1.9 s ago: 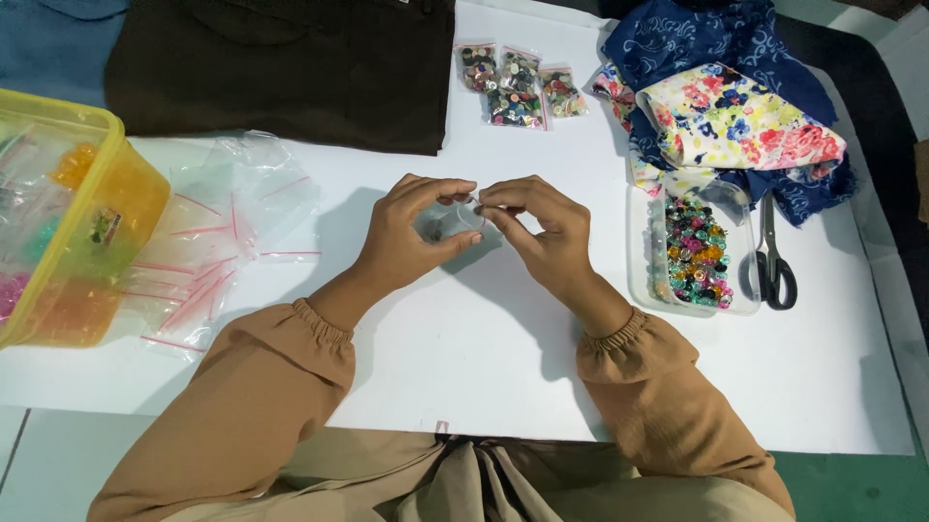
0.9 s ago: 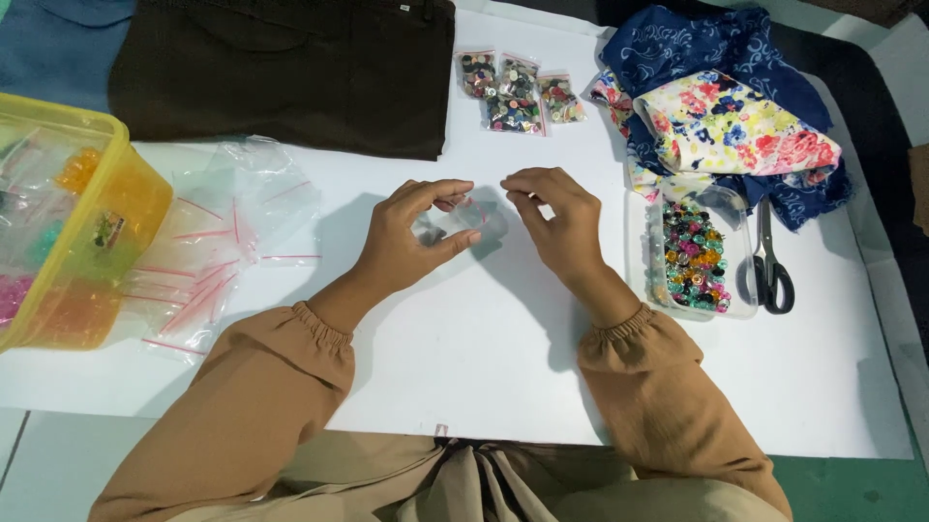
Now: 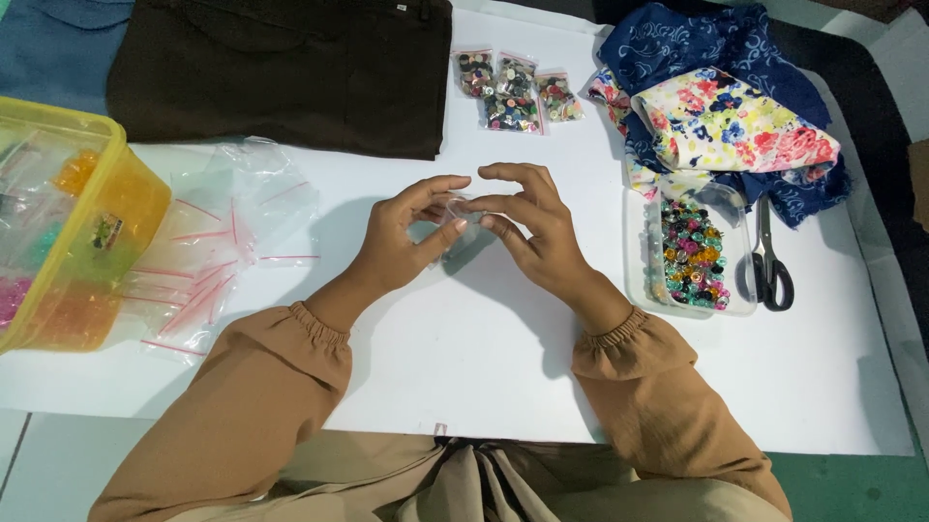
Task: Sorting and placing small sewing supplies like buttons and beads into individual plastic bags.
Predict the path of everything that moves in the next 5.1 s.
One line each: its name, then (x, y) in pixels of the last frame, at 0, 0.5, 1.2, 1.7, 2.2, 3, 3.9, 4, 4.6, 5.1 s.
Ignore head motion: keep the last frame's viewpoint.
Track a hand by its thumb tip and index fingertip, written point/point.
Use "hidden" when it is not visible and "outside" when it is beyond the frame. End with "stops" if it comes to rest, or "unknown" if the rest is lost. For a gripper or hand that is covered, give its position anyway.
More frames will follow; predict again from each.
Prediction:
small clear zip bag of dark buttons: (462, 229) (467, 239) (272, 255) outside outside hidden hidden hidden hidden hidden
left hand: (465, 223)/(466, 182) (468, 222)/(469, 208) (295, 277)/(273, 249) outside outside (483, 263)/(501, 256) (670, 226)/(679, 223) (667, 230)/(678, 225) (677, 257)/(677, 248) (683, 241)/(687, 238)
right hand: (483, 212)/(465, 207) (481, 213)/(482, 207) (295, 223)/(300, 200) outside (54, 232)/outside (607, 236)/(597, 229) (706, 240)/(700, 228) (709, 240)/(703, 225) (719, 247)/(717, 238) (711, 248)/(718, 238)

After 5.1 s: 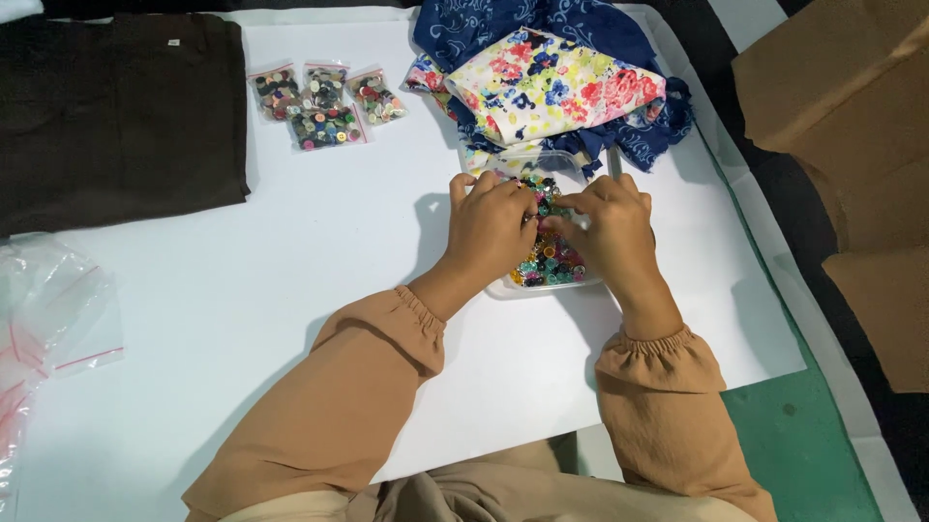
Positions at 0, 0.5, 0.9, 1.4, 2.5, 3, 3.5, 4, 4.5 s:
left hand: (529, 220)/(530, 216) (528, 219)/(532, 210) (525, 217)/(534, 208) (524, 218)/(533, 208) (525, 234)/(530, 230) (511, 249)/(525, 234) (543, 221)/(544, 198) (529, 211)/(532, 207) (529, 211)/(533, 205)

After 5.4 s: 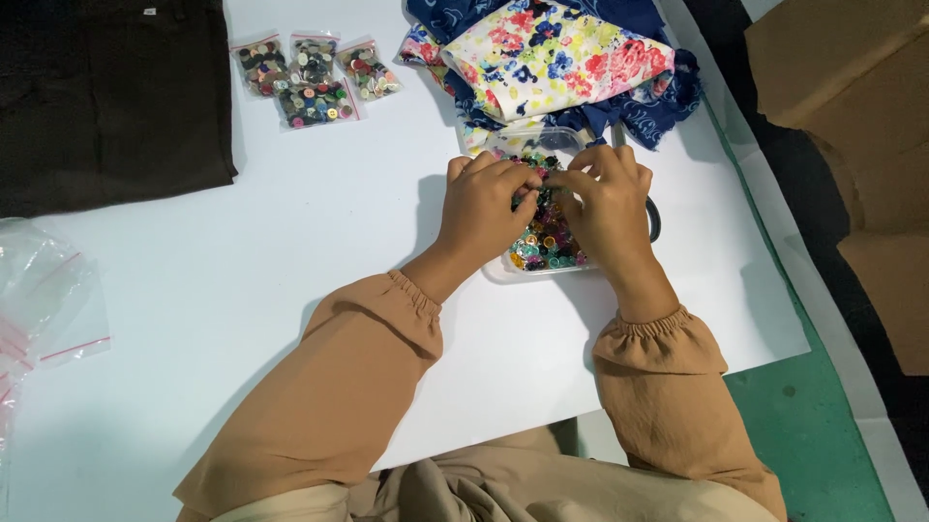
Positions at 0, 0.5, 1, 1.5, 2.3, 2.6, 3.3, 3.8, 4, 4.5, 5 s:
dark olive round button: hidden hidden (450, 198) (319, 193) stops
dark olive round button: hidden hidden hidden (350, 218) (329, 205) (322, 200) stops
left hand: (531, 195)/(535, 186) (536, 192)/(541, 184) (447, 203)/(452, 193) (309, 200)/(317, 190) (337, 205)/(354, 190) (466, 220)/(479, 215) (517, 198)/(522, 199) (517, 198)/(521, 200) (516, 196)/(524, 197) (532, 189)/(540, 168) (533, 183)/(543, 175)
right hand: (566, 193)/(554, 182) (559, 201)/(555, 194) (552, 186)/(548, 185) (358, 217)/(357, 216) (369, 216)/(351, 213) (575, 150)/(562, 150) (571, 214)/(563, 203) (564, 214)/(566, 205) (564, 214)/(564, 202) (539, 176)/(538, 177) (558, 230)/(554, 219)

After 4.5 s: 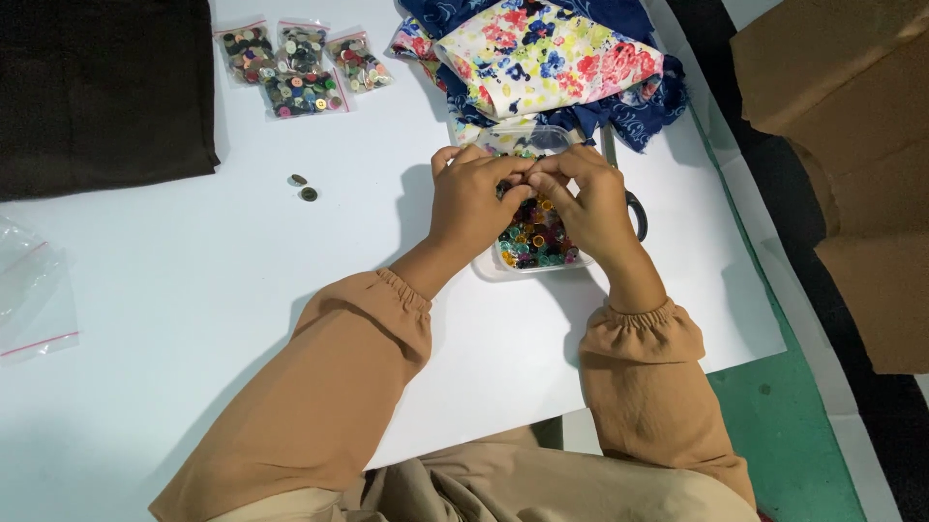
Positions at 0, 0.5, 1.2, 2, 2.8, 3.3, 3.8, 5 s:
dark olive round button: hidden hidden (439, 202) (298, 198) (303, 204) stops
dark olive round button: hidden hidden (515, 174) (309, 199) (319, 201) stops
left hand: (523, 188)/(531, 167) (524, 181)/(534, 174) (425, 206)/(444, 197) (283, 208)/(286, 197) (425, 271)/(435, 268) (516, 217)/(526, 210) (510, 216)/(516, 218) (526, 210)/(530, 205)
right hand: (530, 175)/(529, 176) (547, 230)/(544, 218) (516, 179)/(520, 176) (322, 199)/(323, 200) (505, 211)/(498, 200) (585, 229)/(577, 215) (555, 257)/(546, 233) (565, 235)/(557, 217)

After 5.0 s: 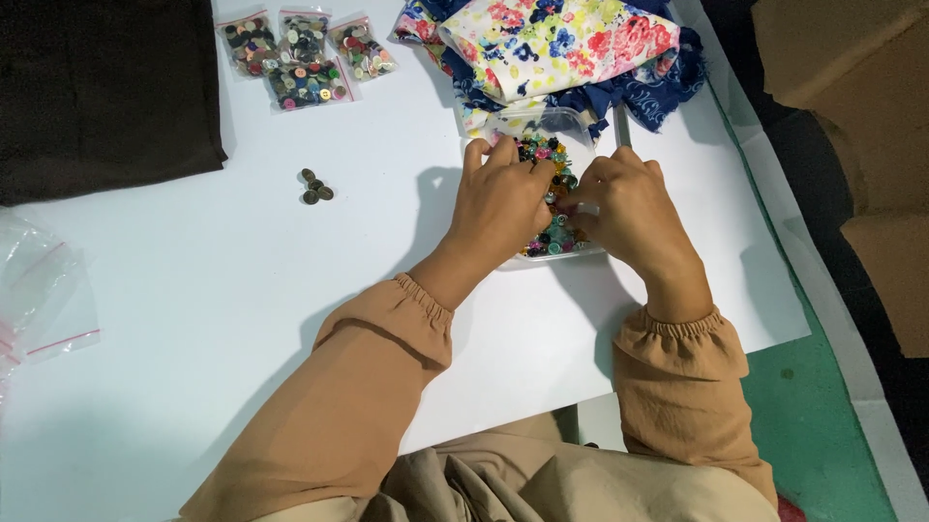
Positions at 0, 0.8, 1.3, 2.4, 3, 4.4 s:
dark olive round button: hidden hidden (561, 193) (312, 207) (302, 197) (306, 212)
dark olive round button: hidden hidden (571, 173) (331, 183) (320, 200) (335, 204)
left hand: (535, 196)/(539, 190) (531, 207)/(547, 185) (552, 199)/(558, 176) (311, 216)/(307, 204) (294, 208)/(302, 186) (529, 240)/(528, 224)
right hand: (575, 220)/(567, 202) (561, 215)/(553, 203) (574, 180)/(572, 166) (338, 178)/(333, 170) (333, 192)/(327, 191) (551, 237)/(545, 206)

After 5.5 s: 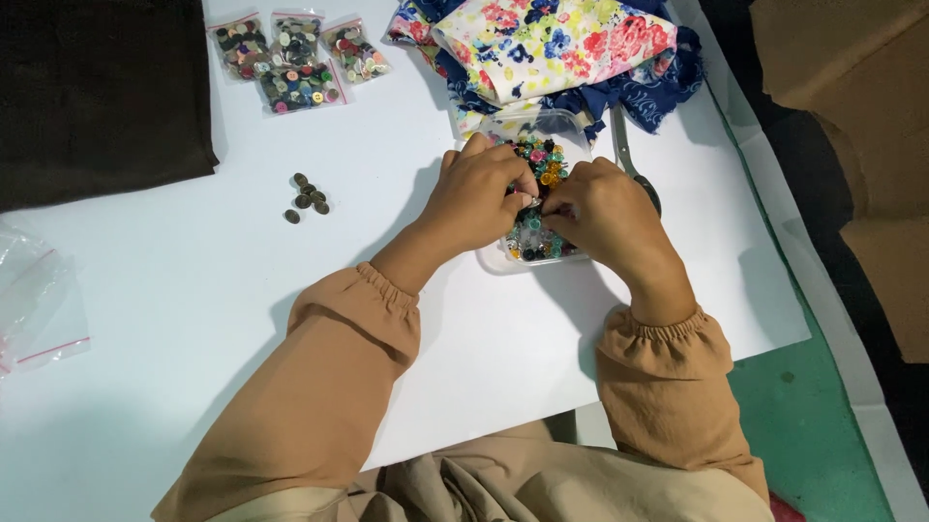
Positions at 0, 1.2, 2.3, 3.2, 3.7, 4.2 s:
dark olive round button: hidden hidden hidden (523, 192) (340, 233) (308, 218)
left hand: (523, 200)/(525, 200) (536, 189)/(536, 185) (527, 186)/(532, 183) (486, 191)/(485, 180) (276, 232)/(274, 215) (275, 232)/(277, 225)
right hand: (552, 222)/(546, 209) (551, 188)/(554, 184) (517, 251)/(519, 233) (518, 203)/(525, 201) (342, 231)/(343, 230) (308, 226)/(298, 210)

